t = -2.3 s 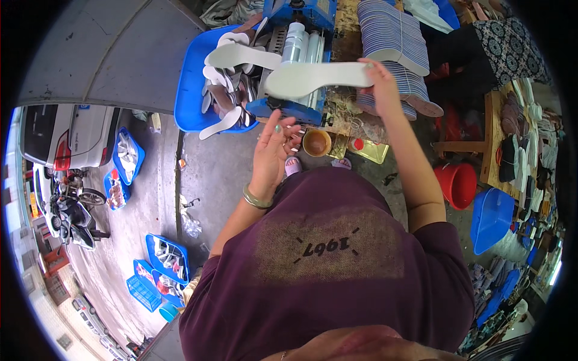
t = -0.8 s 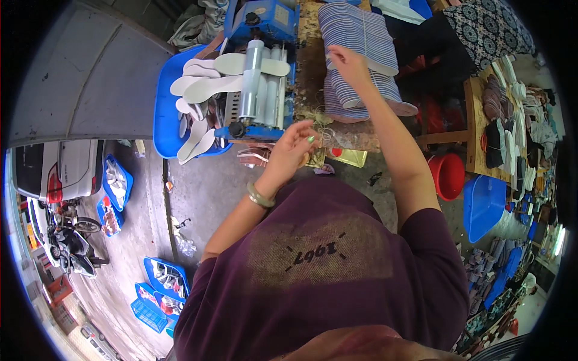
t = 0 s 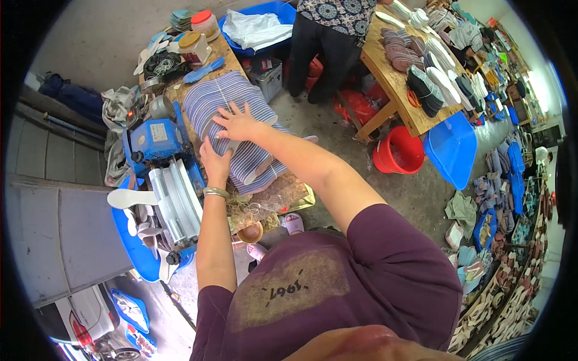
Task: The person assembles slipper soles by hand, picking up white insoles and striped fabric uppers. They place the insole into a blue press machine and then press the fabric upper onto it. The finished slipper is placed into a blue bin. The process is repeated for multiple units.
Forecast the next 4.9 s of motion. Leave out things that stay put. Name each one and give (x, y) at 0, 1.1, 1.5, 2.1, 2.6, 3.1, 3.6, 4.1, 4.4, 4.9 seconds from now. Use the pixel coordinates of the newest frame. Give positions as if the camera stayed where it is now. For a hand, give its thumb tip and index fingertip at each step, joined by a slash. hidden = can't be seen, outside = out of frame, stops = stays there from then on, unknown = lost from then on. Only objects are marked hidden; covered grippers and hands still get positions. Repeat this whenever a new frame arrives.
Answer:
stack of striped-edge insoles: (226, 149) (232, 215) (236, 216) (196, 223) (176, 265) (187, 280) (166, 268) (168, 285) (166, 272) (175, 253)
white insole: hidden hidden hidden hidden hidden (145, 306) (132, 227) (184, 199) (135, 241) (135, 241)
left hand: (231, 153)/(205, 137) (207, 218)/(193, 199) (217, 214)/(205, 190) (180, 241)/(191, 213) (175, 279)/(181, 256) (168, 289)/(172, 266) (158, 282)/(163, 247) (156, 290)/(161, 259) (156, 283)/(161, 257) (172, 264)/(175, 249)
right hand: (220, 137)/(215, 119) (221, 227)/(195, 198) (223, 219)/(203, 186) (167, 218)/(160, 193) (213, 288)/(187, 271) (197, 287)/(174, 275) (181, 237)/(162, 217) (205, 188)/(194, 182) (170, 233)/(162, 218) (204, 274)/(180, 246)

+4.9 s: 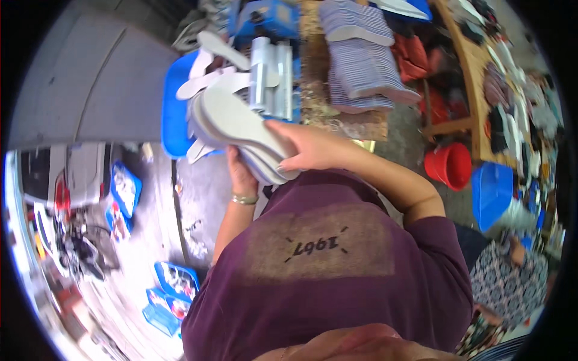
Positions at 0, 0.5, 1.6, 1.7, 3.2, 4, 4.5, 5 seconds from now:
stack of striped-edge insoles: (238, 134) (223, 159) (232, 145) (232, 145) (234, 162) (230, 156) (228, 164) (237, 161)
white insole: (244, 119) (287, 56) (252, 66) (252, 66) hidden hidden hidden hidden
white insole: hidden hidden (235, 142) (239, 140) (191, 81) (191, 81) hidden hidden
white insole: hidden hidden hidden hidden (274, 81) (196, 115) stops
white insole: hidden hidden hidden hidden hidden (292, 55) (295, 57) (212, 67)
left hand: (228, 144)/(238, 131) (206, 167)/(223, 146) (235, 155)/(239, 140) (236, 153)/(240, 139) (224, 164)/(239, 148) (226, 159)/(237, 143) (222, 169)/(233, 153) (238, 165)/(244, 152)
right hand: (282, 168)/(266, 123) (324, 67)/(313, 46) (278, 185)/(264, 138) (280, 182)/(265, 137) (305, 83)/(295, 62) (329, 74)/(320, 53) (324, 55)/(321, 46) (272, 105)/(262, 78)

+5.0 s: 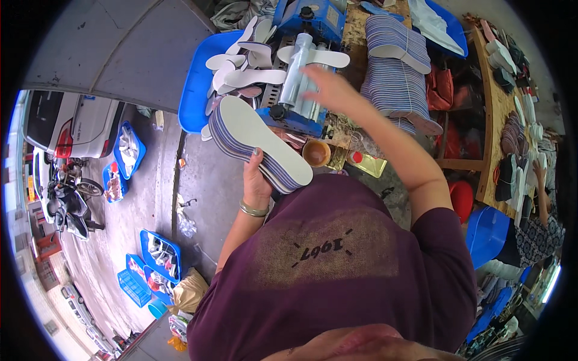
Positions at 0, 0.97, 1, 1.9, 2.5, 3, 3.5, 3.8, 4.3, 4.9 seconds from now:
stack of striped-edge insoles: (257, 144) (243, 138) (242, 139) (249, 142) (240, 142) (230, 155) (233, 159) (218, 156) (164, 148) (157, 127)
white insole: hidden (347, 85) (346, 84) (257, 71) (257, 71) (257, 71) (257, 71) (257, 71) hidden hidden
white insole: hidden hidden hidden hidden (324, 81) (366, 57) (333, 54) (302, 56) stops
left hand: (258, 149)/(266, 138) (236, 141)/(249, 124) (235, 141)/(248, 125) (246, 145)/(258, 126) (239, 143)/(251, 126) (226, 152)/(237, 136) (228, 157)/(238, 140) (212, 155)/(224, 140) (158, 147)/(170, 138) (156, 127)/(167, 119)
right hand: (306, 100)/(302, 71) (375, 103)/(370, 83) (374, 102)/(369, 82) (307, 117)/(303, 95) (371, 76)/(362, 69) (398, 51)/(393, 49) (361, 51)/(360, 48) (342, 47)/(345, 38) (235, 101)/(237, 87) (233, 125)/(247, 117)

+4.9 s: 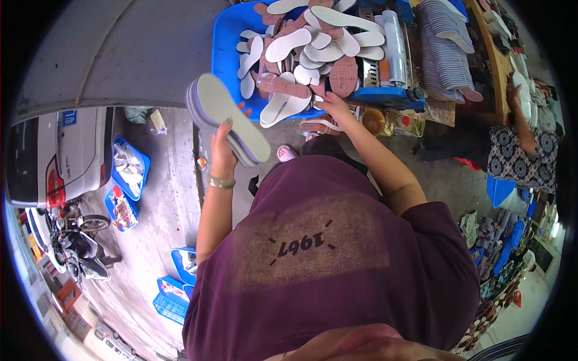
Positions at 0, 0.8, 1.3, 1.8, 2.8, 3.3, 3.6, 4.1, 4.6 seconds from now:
stack of striped-edge insoles: (226, 119) (288, 38) (217, 52) (249, 50) (200, 58) (204, 82) (205, 76) (205, 76) (200, 97)
white insole: (346, 19) (346, 19) (346, 19) (346, 19) (356, 42) (311, 52) hidden hidden hidden
large blue plastic bin: (284, 61) (270, 65) (270, 60) stops
left hand: (229, 119)/(237, 106) (286, 38)/(291, 38) (217, 47)/(224, 49) (249, 45)/(255, 44) (197, 55)/(205, 57) (202, 78)/(212, 78) (202, 72)/(213, 73) (201, 69)/(213, 68) (196, 91)/(209, 90)
right hand: (315, 104)/(321, 94) (281, 80)/(292, 75) (292, 61)/(306, 53) (326, 66)/(348, 78) (337, 44)/(345, 52) (297, 48)/(309, 50) (249, 65)/(259, 47) (326, 31)/(327, 23) (330, 32)/(330, 28)

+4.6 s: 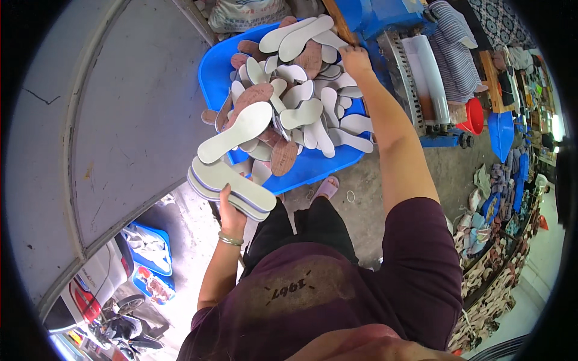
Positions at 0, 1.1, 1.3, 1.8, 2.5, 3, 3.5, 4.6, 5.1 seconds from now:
stack of striped-edge insoles: (230, 188) (220, 214) (219, 208) (221, 200) (355, 195) (449, 210) (468, 142) (464, 157) (468, 144)
white insole: hidden hidden hidden hidden hidden hidden (472, 146) (382, 66) (334, 118)
bunch of white and brown insoles: (303, 41) (289, 35) (274, 34) (281, 60) hidden hidden hidden hidden hidden
left hand: (225, 184)/(235, 173) (219, 215)/(225, 204) (218, 211)/(224, 199) (217, 203)/(226, 188) (358, 208)/(358, 196) (445, 226)/(451, 198) (471, 154)/(466, 145) (468, 159)/(459, 144) (477, 143)/(468, 134)
right hand: (341, 58)/(338, 53) (296, 53)/(314, 39) (284, 58)/(291, 54) (292, 80)/(296, 76) (360, 237)/(372, 200) (431, 241)/(449, 213) (470, 179)/(476, 160) (434, 79)/(433, 66) (474, 140)/(463, 124)

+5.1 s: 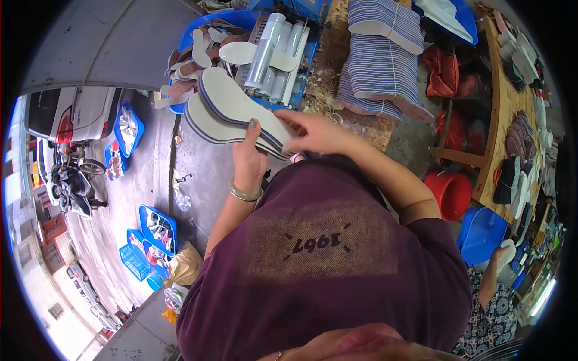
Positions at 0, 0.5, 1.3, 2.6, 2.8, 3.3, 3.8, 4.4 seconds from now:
stack of striped-edge insoles: (235, 116) (196, 152) (196, 163) (245, 140) (228, 143) (215, 154) (245, 162) (253, 185)
white insole: hidden hidden hidden (254, 149) (305, 76) (289, 62) (207, 192) (207, 192)
white insole: hidden hidden hidden hidden hidden hidden (254, 160) (313, 88)
left hand: (252, 122)/(250, 108) (202, 157)/(204, 142) (199, 166)/(201, 153) (261, 143)/(258, 134) (238, 146)/(244, 137) (209, 156)/(225, 139) (262, 165)/(273, 149) (244, 182)/(261, 175)
right hand: (290, 136)/(281, 108) (322, 31)/(330, 19) (323, 29)/(327, 20) (305, 167)/(286, 136) (347, 94)/(335, 72) (315, 55)/(306, 40) (287, 200)/(284, 155) (342, 109)/(340, 85)

